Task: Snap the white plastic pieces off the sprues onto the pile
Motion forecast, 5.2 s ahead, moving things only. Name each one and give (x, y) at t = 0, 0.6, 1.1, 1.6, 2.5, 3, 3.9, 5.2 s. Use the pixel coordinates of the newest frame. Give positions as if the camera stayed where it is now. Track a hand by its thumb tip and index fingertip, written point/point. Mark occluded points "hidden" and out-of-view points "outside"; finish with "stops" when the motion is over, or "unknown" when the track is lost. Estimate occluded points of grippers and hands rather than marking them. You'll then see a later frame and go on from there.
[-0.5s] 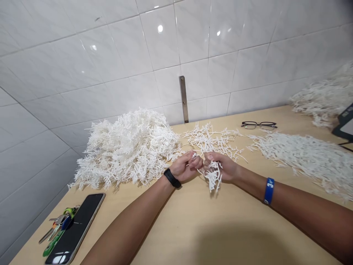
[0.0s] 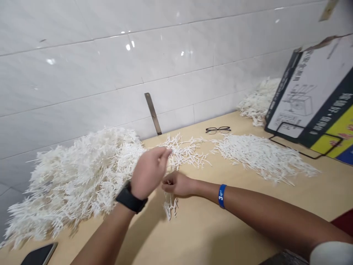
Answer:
white branched plastic sprue: (175, 196) (172, 206) (174, 186) (176, 198) (171, 191) (165, 194) (163, 203) (165, 200)
left hand: (175, 151)/(168, 164) (187, 148)/(185, 157) (168, 184)/(172, 186) (168, 186)/(172, 188) (164, 182)/(169, 176) (162, 180)/(164, 182) (167, 181)/(167, 186) (167, 185)/(168, 193)

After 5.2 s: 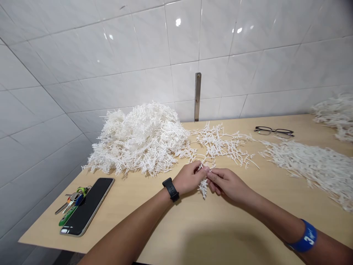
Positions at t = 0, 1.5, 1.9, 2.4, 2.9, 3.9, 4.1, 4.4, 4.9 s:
white branched plastic sprue: (204, 181) (197, 184) (191, 178) (193, 173) (202, 178) (204, 177) (205, 178) (206, 180) (207, 183)
left hand: (209, 168)/(206, 176) (208, 168)/(205, 174) (199, 161)/(192, 169) (196, 155)/(195, 169) (204, 164)/(202, 174) (210, 168)/(201, 175) (213, 171)/(203, 180) (216, 174)/(205, 180) (212, 174)/(204, 183)
right hand: (205, 173)/(210, 187) (212, 176)/(212, 189) (221, 171)/(220, 184) (282, 148)/(288, 156) (218, 174)/(223, 183) (209, 166)/(218, 178) (211, 164)/(219, 177) (209, 166)/(215, 180) (205, 172)/(215, 181)

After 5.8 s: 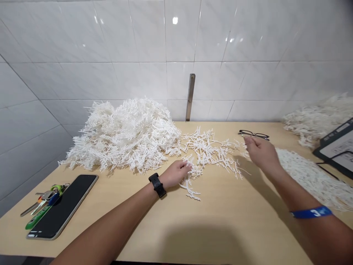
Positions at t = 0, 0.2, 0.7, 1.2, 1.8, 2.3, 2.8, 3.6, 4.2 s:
bunch of bare white plastic sprues: (208, 149) (208, 149) (208, 149) (208, 149) (208, 149) (208, 149) (208, 149) (201, 141) (204, 142)
left hand: (195, 167)/(185, 174) (193, 164)/(184, 171) (199, 170)/(190, 178) (199, 170)/(190, 177) (199, 168)/(189, 177) (199, 169)/(194, 177) (198, 170)/(189, 178) (187, 157)/(193, 167) (185, 151)/(187, 157)
right hand: (244, 138)/(248, 150) (263, 152)/(265, 160) (191, 177)/(202, 176) (195, 165)/(204, 177) (242, 147)/(247, 155) (198, 173)/(203, 171) (223, 142)/(230, 155) (215, 153)/(212, 156) (200, 161)/(199, 168)

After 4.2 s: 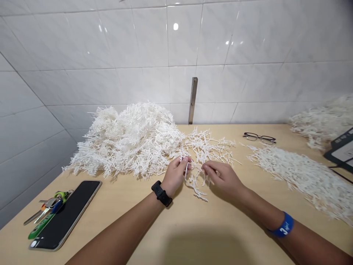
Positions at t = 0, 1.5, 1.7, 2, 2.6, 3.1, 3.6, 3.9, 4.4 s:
bunch of bare white plastic sprues: (210, 146) (209, 128) (213, 130) (207, 129) (205, 130) (212, 124) (207, 130) (210, 125) (207, 126)
left hand: (190, 157)/(192, 162) (196, 180)/(198, 169) (196, 180)/(198, 170) (195, 179)/(197, 170) (196, 179)/(198, 170) stops
right hand: (206, 166)/(205, 174) (221, 131)/(222, 129) (217, 132)/(222, 128) (209, 138)/(213, 131) (209, 138)/(211, 129) (223, 113)/(224, 115) (208, 128)/(208, 122) (219, 117)/(218, 121) (228, 139)/(224, 140)

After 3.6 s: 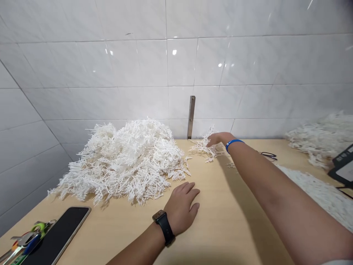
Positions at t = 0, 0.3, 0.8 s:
right hand: (207, 144)/(208, 137) (218, 133)/(218, 137) (228, 156)/(224, 156)

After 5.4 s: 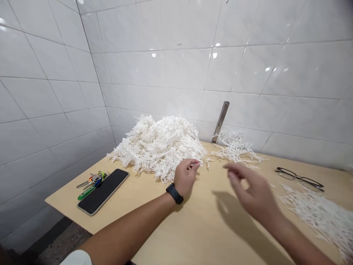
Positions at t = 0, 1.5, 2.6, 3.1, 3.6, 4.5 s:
white plastic sprue with leafy tufts: hidden (181, 186) (217, 244) (241, 214) (261, 189) (243, 204)
left hand: (197, 164)/(199, 165) (192, 171)/(200, 165) (189, 166)/(196, 163) (190, 165)/(196, 161) (218, 171)/(224, 169) (238, 192)/(242, 194)
right hand: (224, 184)/(218, 175) (189, 180)/(190, 183) (226, 255)/outside unknown

